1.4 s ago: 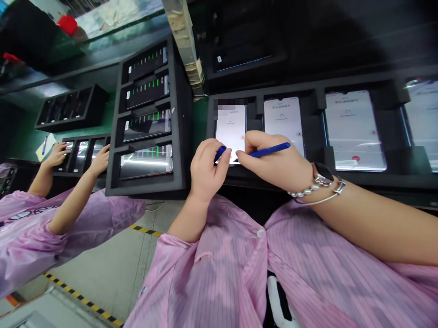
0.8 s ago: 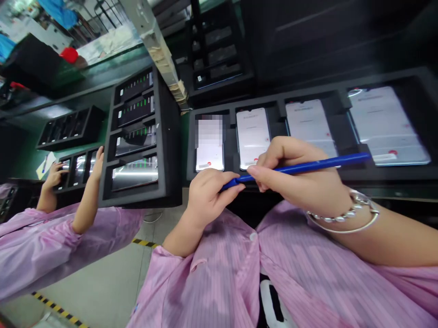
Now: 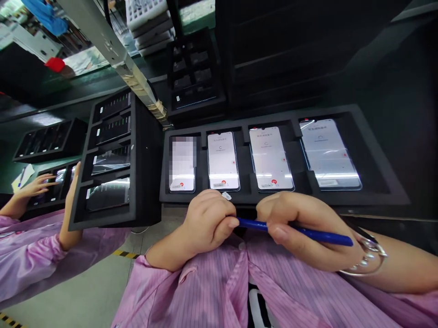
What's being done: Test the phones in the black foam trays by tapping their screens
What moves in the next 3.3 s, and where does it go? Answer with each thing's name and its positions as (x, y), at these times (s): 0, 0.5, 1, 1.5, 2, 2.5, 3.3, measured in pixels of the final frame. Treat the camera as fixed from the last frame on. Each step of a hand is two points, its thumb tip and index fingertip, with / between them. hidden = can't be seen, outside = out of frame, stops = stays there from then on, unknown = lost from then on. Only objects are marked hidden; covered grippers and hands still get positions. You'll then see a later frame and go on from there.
left hand: (245, 229)/(238, 222) (193, 188)/(188, 181) (214, 192)/(208, 177) (240, 194)/(231, 164) (235, 187)/(228, 159) (233, 185)/(228, 160) (233, 152)/(228, 131)

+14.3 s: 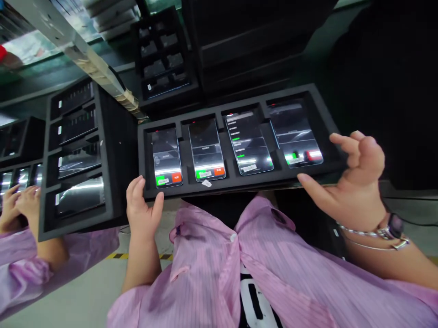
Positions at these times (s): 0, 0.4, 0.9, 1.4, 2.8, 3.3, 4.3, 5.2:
left hand: (161, 194)/(147, 179) (209, 195)/(203, 175) (202, 170)/(188, 145) (204, 167)/(192, 148) (205, 220)/(199, 193) (203, 155)/(194, 139) (213, 179)/(203, 161) (206, 175)/(203, 165)
right hand: (292, 183)/(359, 143) (282, 182)/(299, 138) (251, 166)/(255, 140) (246, 161)/(248, 147) (291, 213)/(275, 174) (245, 149)/(254, 127) (241, 176)/(244, 158) (244, 170)/(246, 162)

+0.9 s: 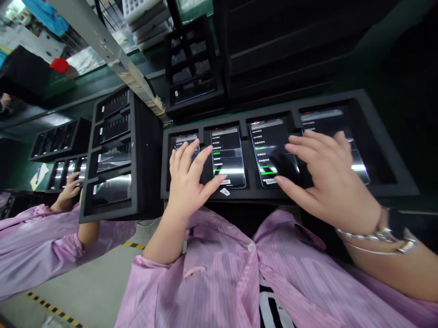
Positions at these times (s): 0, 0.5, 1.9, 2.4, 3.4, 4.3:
left hand: (223, 176)/(211, 150) (224, 172)/(214, 152) (224, 228)/(218, 199) (225, 160)/(216, 143) (234, 186)/(225, 166) (227, 180)/(224, 170)
right hand: (277, 177)/(285, 150) (272, 171)/(275, 156) (324, 237)/(307, 189) (271, 157)/(283, 133) (265, 186)/(270, 167) (269, 180)/(272, 172)

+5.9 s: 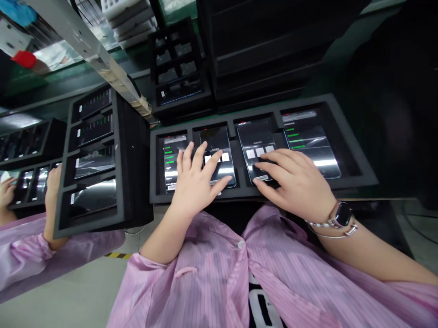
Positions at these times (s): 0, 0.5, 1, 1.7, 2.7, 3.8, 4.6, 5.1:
left hand: (228, 178)/(219, 153) (218, 181)/(203, 150) (177, 182)/(168, 168) (176, 183)/(176, 178) (176, 183)/(176, 179) (177, 182)/(177, 179) (189, 179)/(183, 162) (181, 176)/(175, 161)
right hand: (257, 179)/(257, 167) (282, 176)/(296, 144) (314, 167)/(321, 148) (311, 162)/(315, 164) (312, 162)/(315, 165) (312, 162)/(316, 165) (306, 165)/(308, 154) (324, 164)/(327, 156)

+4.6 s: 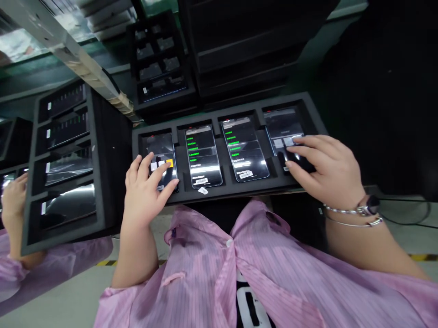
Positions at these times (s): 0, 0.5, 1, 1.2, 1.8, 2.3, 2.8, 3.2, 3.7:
left hand: (175, 180)/(169, 163) (167, 177)/(160, 162) (164, 177)/(159, 166) (163, 177)/(159, 168) (157, 184)/(158, 180) (205, 174)/(192, 148) (211, 170)/(202, 155) (177, 168)/(167, 144) (156, 167)/(128, 143)
right hand: (287, 162)/(288, 151) (302, 160)/(304, 152) (287, 163)/(287, 154) (253, 176)/(253, 164) (219, 192)/(214, 170) (240, 163)/(240, 143) (227, 154)/(229, 152) (251, 145)/(250, 140) (272, 139)/(286, 110)

